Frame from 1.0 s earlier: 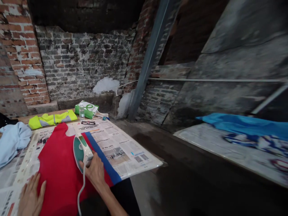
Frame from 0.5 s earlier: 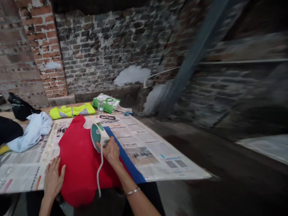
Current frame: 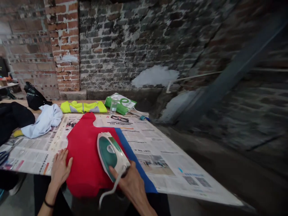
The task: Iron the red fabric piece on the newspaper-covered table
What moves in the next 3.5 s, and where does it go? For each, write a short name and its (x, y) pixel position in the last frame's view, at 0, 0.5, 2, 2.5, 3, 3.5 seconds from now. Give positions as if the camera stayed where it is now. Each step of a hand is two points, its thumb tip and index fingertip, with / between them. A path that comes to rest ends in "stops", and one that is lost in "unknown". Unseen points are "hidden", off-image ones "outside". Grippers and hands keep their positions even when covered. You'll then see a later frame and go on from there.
white and teal clothes iron: (112, 156) (89, 150) (98, 166) (111, 145) (106, 136) (112, 133)
left hand: (70, 158)/(68, 150) (69, 158)/(68, 151) (57, 154)/(63, 151) (72, 154)/(74, 146) (76, 155)/(74, 147) (77, 156)/(74, 147)
right hand: (112, 165)/(122, 160) (89, 159)/(96, 151) (115, 175)/(109, 160) (112, 152)/(118, 148) (107, 142)/(113, 140) (111, 138)/(119, 135)

